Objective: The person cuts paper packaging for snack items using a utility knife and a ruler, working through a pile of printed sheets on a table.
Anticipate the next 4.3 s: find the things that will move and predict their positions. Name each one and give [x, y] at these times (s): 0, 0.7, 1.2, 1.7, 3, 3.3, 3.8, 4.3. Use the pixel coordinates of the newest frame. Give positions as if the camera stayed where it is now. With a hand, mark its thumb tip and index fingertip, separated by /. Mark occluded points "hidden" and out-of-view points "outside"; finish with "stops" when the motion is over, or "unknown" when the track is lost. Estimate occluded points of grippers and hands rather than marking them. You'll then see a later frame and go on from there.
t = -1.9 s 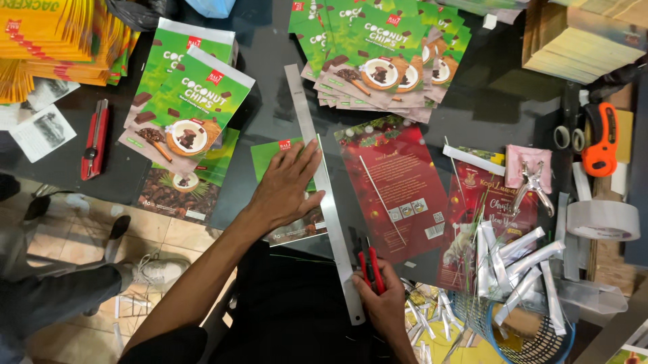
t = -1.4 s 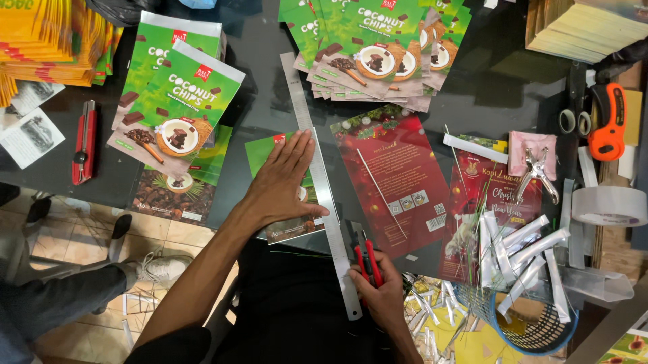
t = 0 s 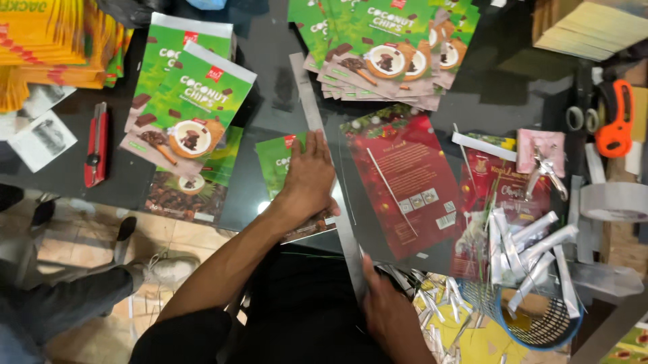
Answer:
long steel ruler: [331, 189] [333, 188] [338, 193] [360, 190] [342, 193] stops
red and black utility knife: [369, 271] [504, 279] [383, 261] [418, 250] [376, 262] [379, 261] [380, 261] [359, 178]
green coconut chips pouch: [296, 188] [298, 186] [298, 189] [315, 214] [293, 200] stops
thin white offcut strip: [392, 191] [419, 253] hidden hidden hidden hidden hidden hidden
left hand: [338, 217]/[325, 139] [396, 253]/[401, 258] [301, 220]/[315, 181] [348, 243]/[359, 208] [352, 223]/[343, 163] [352, 224]/[341, 163] [354, 223]/[341, 162] [352, 242]/[342, 167]
right hand: [368, 295]/[366, 257] [476, 275]/[491, 273] [370, 272]/[371, 258] [399, 263]/[405, 251] [361, 268]/[370, 248] [364, 268]/[372, 249] [366, 268]/[374, 249] [361, 197]/[358, 160]

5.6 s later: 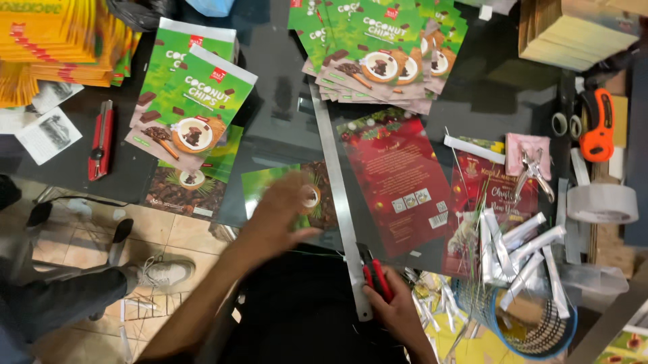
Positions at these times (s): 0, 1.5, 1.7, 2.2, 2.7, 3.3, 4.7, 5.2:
long steel ruler: [338, 192] [365, 184] [366, 184] [364, 183] [358, 186] [340, 186] [336, 179] [336, 179]
red and black utility knife: [375, 277] [416, 246] [415, 245] [414, 243] [407, 251] [382, 263] [376, 255] [347, 155]
green coconut chips pouch: [291, 197] [389, 149] [391, 105] [361, 21] stops
green coconut chips pouch: [191, 109] [191, 109] [191, 109] [190, 108] [279, 194] [293, 178] stops
left hand: [317, 234]/[315, 190] [363, 152]/[347, 161] [351, 94]/[347, 119] [276, 103]/[253, 54] [325, 223]/[316, 218] [334, 183]/[334, 147] [345, 207]/[333, 143] [347, 211]/[334, 148]
right hand: [365, 288]/[367, 274] [403, 258]/[407, 246] [403, 257]/[407, 244] [403, 255]/[408, 245] [390, 265]/[398, 256] [367, 268]/[372, 257] [364, 265]/[370, 246] [345, 171]/[346, 133]

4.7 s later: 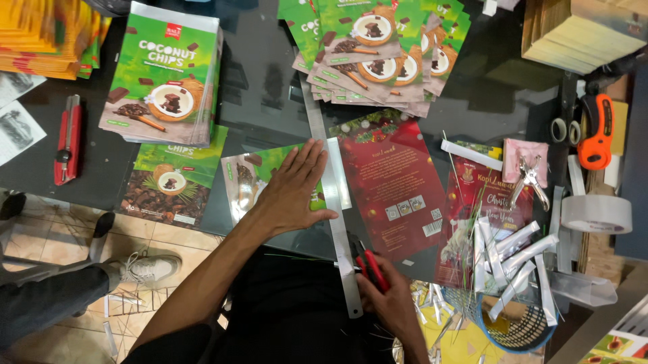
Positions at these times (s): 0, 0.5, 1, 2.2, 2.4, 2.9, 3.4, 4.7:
red and black utility knife: [370, 266] [342, 165] hidden [371, 272] [375, 270] [376, 267] [377, 268] [370, 284]
green coconut chips pouch: [286, 184] [284, 183] [282, 186] [294, 195] stops
left hand: [338, 218]/[327, 151] [341, 223]/[328, 155] [339, 228]/[329, 154] [312, 177]/[316, 155] [322, 181]/[328, 147] [335, 200]/[325, 145] [336, 217]/[323, 143] [338, 212]/[327, 144]
right hand: [358, 276]/[363, 256] [340, 181]/[342, 142] [347, 249]/[348, 208] [354, 283]/[364, 266] [360, 281]/[371, 265] [360, 277]/[368, 265] [362, 277]/[370, 266] [374, 315]/[371, 276]

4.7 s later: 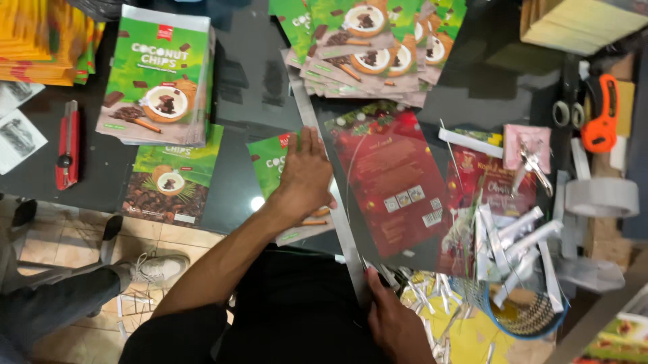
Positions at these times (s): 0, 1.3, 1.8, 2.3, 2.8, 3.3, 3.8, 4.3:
red and black utility knife: [369, 278] [396, 246] [374, 263] [374, 260] [373, 260] [375, 260] [367, 203] [328, 141]
green coconut chips pouch: [292, 188] [265, 220] [287, 189] [287, 186] [287, 184] stops
left hand: [335, 208]/[321, 140] [243, 209]/[227, 181] [313, 177]/[316, 140] [332, 197]/[322, 135] [333, 199]/[318, 132] [332, 200]/[317, 130] [335, 202]/[315, 133] [324, 194]/[317, 133]
right hand: [374, 309]/[370, 270] [380, 260]/[388, 246] [360, 273]/[367, 257] [358, 267]/[365, 257] [359, 268]/[365, 257] [358, 269]/[366, 255] [359, 218]/[370, 198] [332, 164]/[323, 137]

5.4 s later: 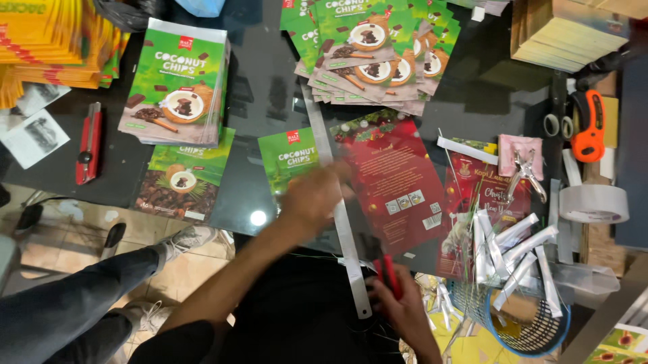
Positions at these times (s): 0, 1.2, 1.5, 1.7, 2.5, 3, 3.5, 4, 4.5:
long steel ruler: [333, 191] [347, 184] [347, 186] [350, 185] [329, 187] stops
red and black utility knife: [386, 272] [406, 245] [401, 244] [404, 246] [376, 265] [375, 265] [375, 259] [338, 160] [353, 198]
green coconut chips pouch: [173, 81] [170, 86] [184, 95] [275, 187] [286, 183] stops
left hand: [348, 193]/[351, 182] [221, 94]/[201, 75] [209, 105]/[208, 126] [287, 220]/[288, 217] [333, 204]/[322, 151] [333, 206]/[323, 148] [333, 206]/[324, 149] [336, 208]/[324, 152] [334, 210]/[320, 153]
right hand: [375, 283]/[378, 269] [393, 255]/[397, 248] [387, 258]/[393, 254] [387, 260]/[393, 250] [361, 273]/[367, 262] [361, 274]/[366, 262] [364, 270]/[368, 252] [335, 175]/[337, 139] [351, 251]/[349, 222]

